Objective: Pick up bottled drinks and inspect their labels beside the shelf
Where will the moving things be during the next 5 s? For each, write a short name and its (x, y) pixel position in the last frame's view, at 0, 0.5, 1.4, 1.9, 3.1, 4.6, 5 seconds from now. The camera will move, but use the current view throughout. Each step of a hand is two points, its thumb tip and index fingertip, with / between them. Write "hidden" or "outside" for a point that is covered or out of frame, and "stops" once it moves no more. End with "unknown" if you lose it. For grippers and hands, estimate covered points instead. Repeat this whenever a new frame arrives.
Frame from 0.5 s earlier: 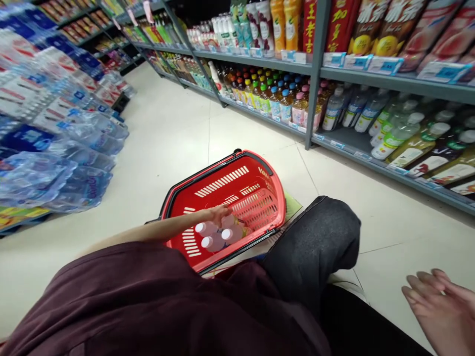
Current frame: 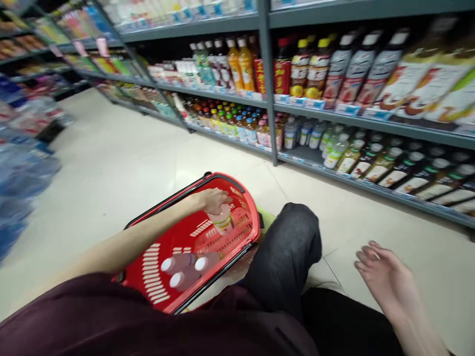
clear electrolyte drink bottle with green label: hidden hidden (399, 222) (391, 220) (395, 227) (393, 220) (418, 238)
right hand: (371, 246)/(375, 247) (331, 258)/(350, 222) (385, 244)/(373, 233) (394, 241)/(370, 228) (362, 238)/(361, 230) (380, 241)/(370, 225) (462, 259)/(386, 222)

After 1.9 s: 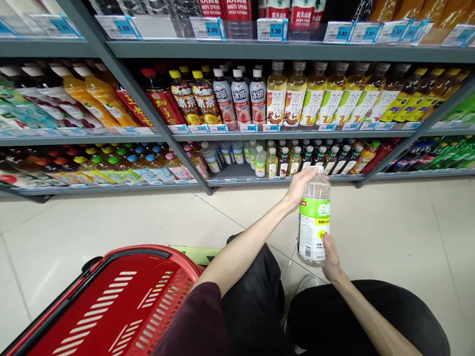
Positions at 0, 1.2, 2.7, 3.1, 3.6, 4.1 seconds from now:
clear electrolyte drink bottle with green label: (314, 219) (318, 224) (315, 217) (332, 225) (317, 220) (326, 230)
left hand: (320, 167)/(325, 177) (333, 175)/(334, 184) (322, 174)/(320, 177) (328, 174)/(332, 178) (324, 179)/(316, 176) (326, 175)/(325, 178)
right hand: (323, 234)/(306, 228) (304, 244)/(303, 233) (314, 243)/(305, 228) (356, 228)/(312, 223) (319, 236)/(309, 227) (345, 238)/(310, 233)

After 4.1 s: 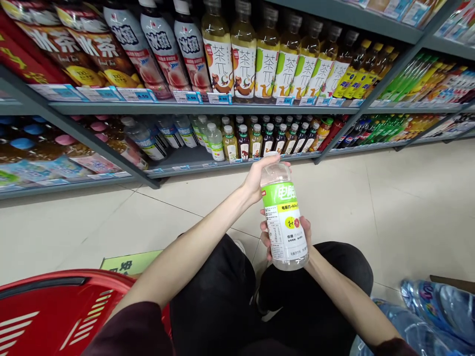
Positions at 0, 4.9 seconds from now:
left hand: (281, 156)/(281, 159) (274, 194)/(274, 193)

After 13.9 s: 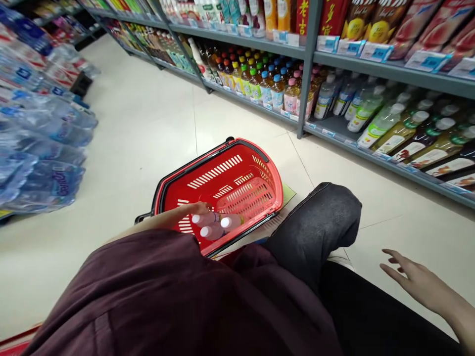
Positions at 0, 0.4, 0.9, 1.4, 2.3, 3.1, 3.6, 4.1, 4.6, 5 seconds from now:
clear electrolyte drink bottle with green label: (206, 219) (210, 217) (234, 214) (241, 195) outside outside outside (460, 202) (465, 200) (467, 199)

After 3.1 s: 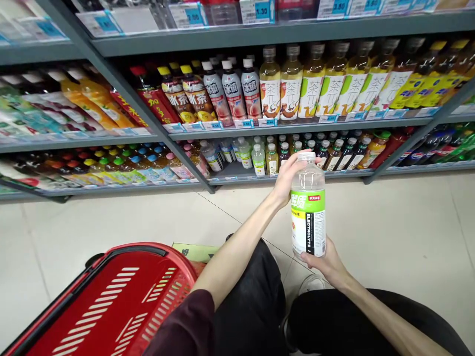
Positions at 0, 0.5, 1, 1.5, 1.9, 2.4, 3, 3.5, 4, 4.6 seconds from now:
clear electrolyte drink bottle with green label: (308, 208) (306, 204) (301, 208) (303, 205) (302, 204) (307, 204) (304, 206) (302, 207) (306, 219) (304, 217)
left hand: (308, 162)/(311, 152) (305, 159)/(310, 147) (297, 159)/(302, 154) (297, 158)/(302, 157) (300, 158)/(303, 156) (302, 156)/(305, 150) (294, 153)/(295, 150) (307, 163)/(301, 161) (307, 164)/(310, 162) (309, 171)/(304, 168)
right hand: (300, 253)/(302, 232) (299, 256)/(305, 230) (292, 255)/(305, 230) (293, 254)/(306, 227) (294, 253)/(304, 230) (324, 225)/(305, 229) (329, 216)/(304, 223) (298, 248)/(308, 224) (328, 257)/(297, 238) (309, 246)/(302, 233)

